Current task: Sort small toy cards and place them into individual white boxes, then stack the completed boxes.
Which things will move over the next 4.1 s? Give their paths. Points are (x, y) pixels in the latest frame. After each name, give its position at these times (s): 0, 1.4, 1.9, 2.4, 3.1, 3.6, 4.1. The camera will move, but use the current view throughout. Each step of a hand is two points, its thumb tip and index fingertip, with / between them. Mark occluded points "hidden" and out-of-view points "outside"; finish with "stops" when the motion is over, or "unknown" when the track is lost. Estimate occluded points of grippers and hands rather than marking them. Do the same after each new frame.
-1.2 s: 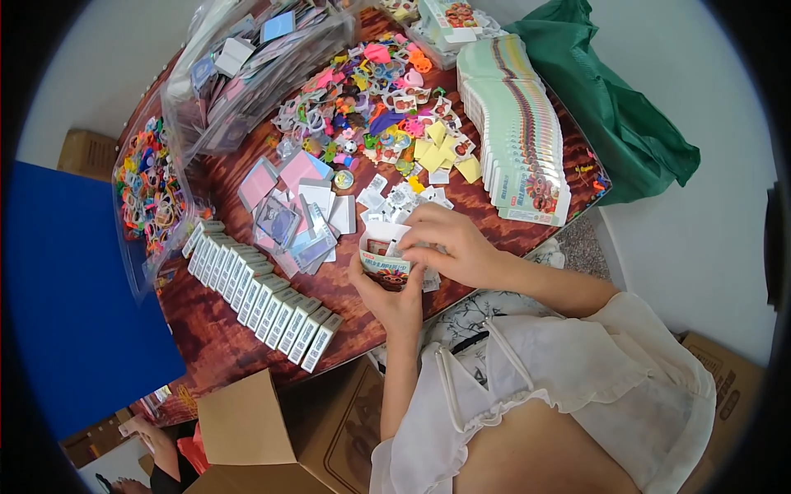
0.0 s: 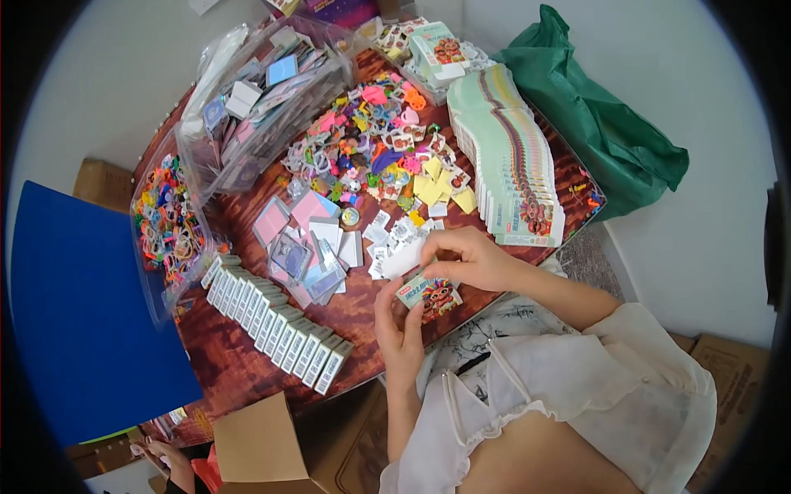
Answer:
small printed toy card box: (426, 291) (437, 303) (423, 324) (353, 367) (354, 357) (361, 335) (377, 329)
row of small white boxes: (290, 337) (290, 337) (290, 337) (290, 337) (294, 336) (298, 317) (304, 315)
left hand: (417, 306)/(393, 278) (428, 309)/(395, 279) (412, 331)/(411, 305) (354, 379)/(317, 365) (356, 362)/(301, 349) (346, 358)/(301, 330) (355, 351)/(309, 334)
right hand: (428, 279)/(421, 263) (440, 283)/(431, 277) (435, 306)/(429, 301) (405, 331)/(400, 327) (283, 318)/(255, 297) (274, 291)/(255, 270) (275, 275)/(256, 254)

